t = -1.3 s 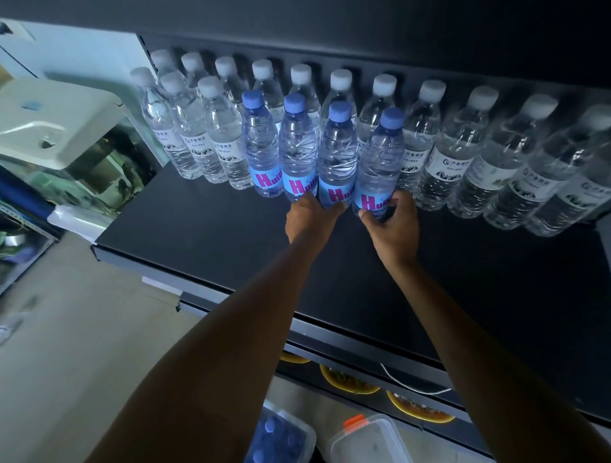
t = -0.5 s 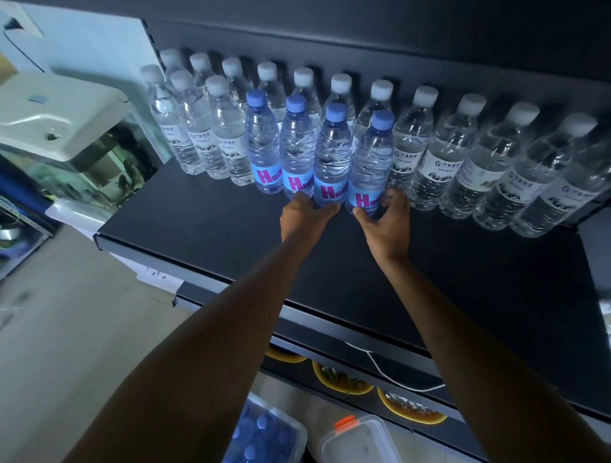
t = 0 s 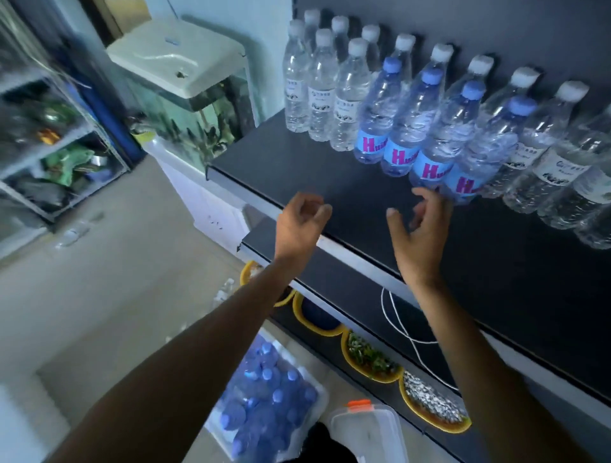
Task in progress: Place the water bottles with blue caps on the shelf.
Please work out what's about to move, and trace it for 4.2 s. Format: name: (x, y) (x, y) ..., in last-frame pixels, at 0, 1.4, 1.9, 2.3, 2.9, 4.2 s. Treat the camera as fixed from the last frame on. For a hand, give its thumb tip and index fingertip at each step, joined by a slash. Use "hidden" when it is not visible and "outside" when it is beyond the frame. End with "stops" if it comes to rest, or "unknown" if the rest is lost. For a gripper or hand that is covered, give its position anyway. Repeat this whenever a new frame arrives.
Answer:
blue-capped water bottle: hidden hidden (200, 356) (153, 345) (319, 236) (450, 206)
blue-capped water bottle: hidden (231, 362) (207, 367) (175, 358) (395, 273) (529, 236)
left hand: (327, 205)/(323, 203) (236, 344)/(232, 335) (216, 340)/(213, 333) (196, 297)/(171, 293) (354, 166)/(332, 162) (439, 253)/(416, 228)
right hand: (394, 209)/(413, 190) (245, 350)/(247, 340) (227, 352)/(234, 348) (199, 317)/(221, 314) (409, 187)/(458, 204) (468, 286)/(508, 257)

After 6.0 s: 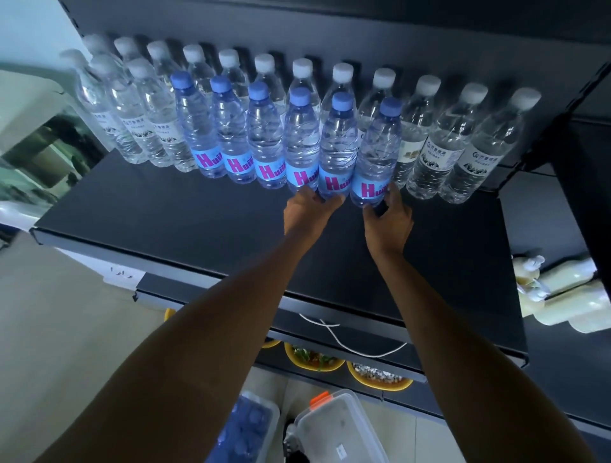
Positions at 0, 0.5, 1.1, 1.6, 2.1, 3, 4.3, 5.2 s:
blue-capped water bottle: (167, 440) (167, 440) (167, 440) (167, 440) (179, 424) (79, 460) (294, 209) (340, 184)
blue-capped water bottle: hidden hidden (204, 426) (204, 426) (199, 425) (121, 437) (343, 220) (382, 203)
left hand: (342, 194)/(327, 203) (225, 268)/(220, 275) (117, 451)/(106, 453) (186, 439)/(172, 427) (201, 414)/(185, 431) (107, 413)/(113, 426) (298, 171)/(304, 209) (340, 225)/(320, 203)
right hand: (366, 205)/(389, 182) (334, 250)/(348, 233) (193, 440)/(198, 413) (206, 425)/(208, 403) (201, 424)/(199, 410) (128, 427)/(137, 408) (341, 195)/(347, 165) (356, 241)/(399, 184)

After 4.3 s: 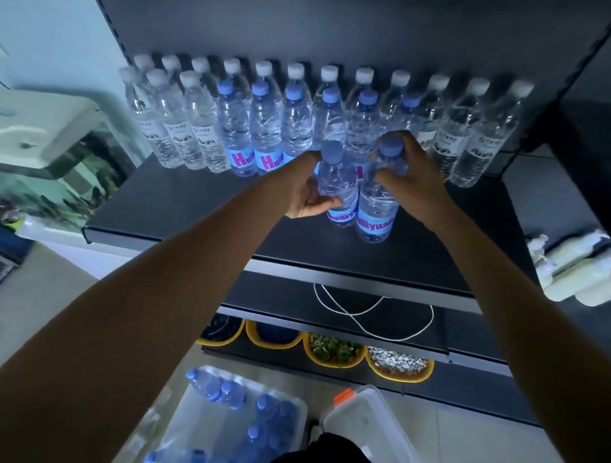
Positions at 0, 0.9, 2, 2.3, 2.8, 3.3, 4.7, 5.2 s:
blue-capped water bottle: (337, 186) (377, 161) (444, 152) (451, 146) (444, 143) (445, 142) hidden hidden
blue-capped water bottle: (380, 193) (409, 180) (476, 160) (483, 154) (476, 149) (478, 148) hidden hidden
left hand: (334, 157)/(339, 191) (367, 208)/(348, 189) (424, 199)/(402, 173) (431, 194)/(407, 174) (424, 191)/(402, 196) (420, 188)/(399, 202) (169, 405)/(162, 403) (201, 398)/(181, 393)
right hand: (375, 173)/(378, 148) (385, 218)/(419, 166) (442, 201)/(472, 184) (446, 193)/(483, 180) (444, 189)/(478, 174) (448, 190)/(473, 176) (226, 402)/(225, 383) (219, 398)/(228, 373)

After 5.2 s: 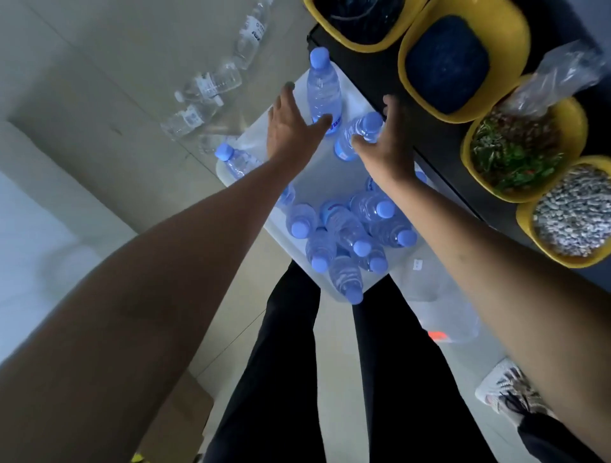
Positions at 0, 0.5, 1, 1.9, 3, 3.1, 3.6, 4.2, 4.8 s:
blue-capped water bottle: (324, 94) (332, 98) outside hidden hidden hidden hidden hidden hidden
blue-capped water bottle: (357, 136) (358, 138) (474, 61) hidden hidden hidden hidden hidden hidden
left hand: (326, 118)/(292, 87) (332, 83)/(317, 74) outside unknown
right hand: (356, 136)/(383, 102) (359, 137)/(372, 121) (476, 41)/(513, 11) unknown

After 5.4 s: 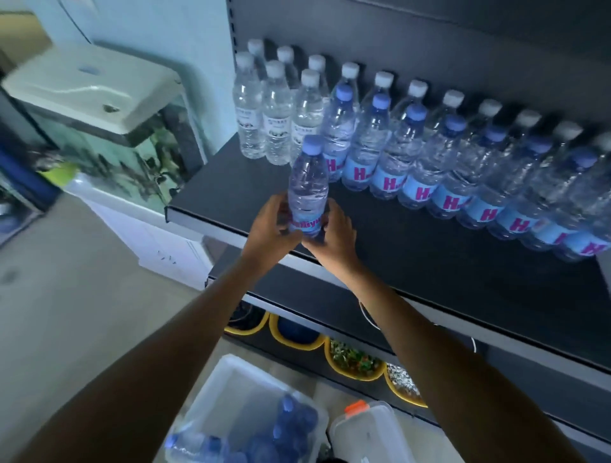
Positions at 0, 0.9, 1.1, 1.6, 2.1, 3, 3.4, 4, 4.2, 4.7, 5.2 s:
blue-capped water bottle: (307, 188) (234, 131) (238, 126) stops
blue-capped water bottle: hidden hidden hidden hidden (256, 438) (288, 414) (270, 413) (181, 359) (151, 285) (255, 189) (277, 188)
blue-capped water bottle: hidden hidden hidden hidden (273, 445) (302, 420) (290, 423) (227, 380) (212, 321) (322, 200) (325, 188)
left hand: (307, 231)/(297, 206) (242, 170)/(222, 161) (244, 165)/(225, 157) (234, 181)/(216, 172) (212, 322)/(205, 313) (291, 410)/(288, 397) (278, 401)/(275, 390) (226, 299)/(218, 285) (221, 210)/(215, 204) (286, 140)/(267, 139) (316, 164)/(275, 154)
right hand: (301, 235)/(321, 204) (246, 207)/(254, 180) (246, 207)/(253, 186) (245, 212)/(254, 195) (238, 286)/(220, 282) (304, 415)/(311, 404) (293, 415)/(301, 413) (268, 322)/(279, 319) (281, 235)/(294, 238) (345, 164)/(337, 159) (335, 164)/(337, 132)

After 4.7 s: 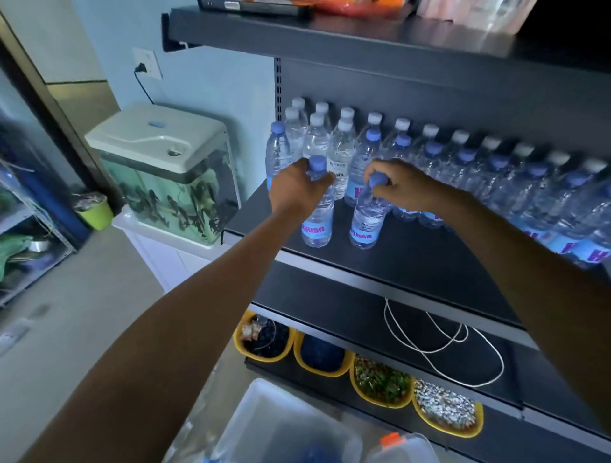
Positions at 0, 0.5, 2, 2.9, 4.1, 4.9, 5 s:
blue-capped water bottle: (318, 205) (330, 207) (317, 185) (301, 168) (299, 211) hidden hidden
blue-capped water bottle: (369, 212) (366, 205) (365, 202) (328, 175) (324, 205) hidden hidden
left hand: (332, 171)/(314, 171) (353, 189)/(317, 183) (328, 221)/(301, 218) (303, 207)/(289, 206) (290, 260)/(281, 246) outside/(288, 461) outside/(283, 449)
right hand: (378, 188)/(370, 185) (367, 189)/(367, 165) (345, 238)/(378, 231) (322, 211)/(338, 203) (357, 225)/(369, 208) outside/(324, 452) outside/(316, 448)

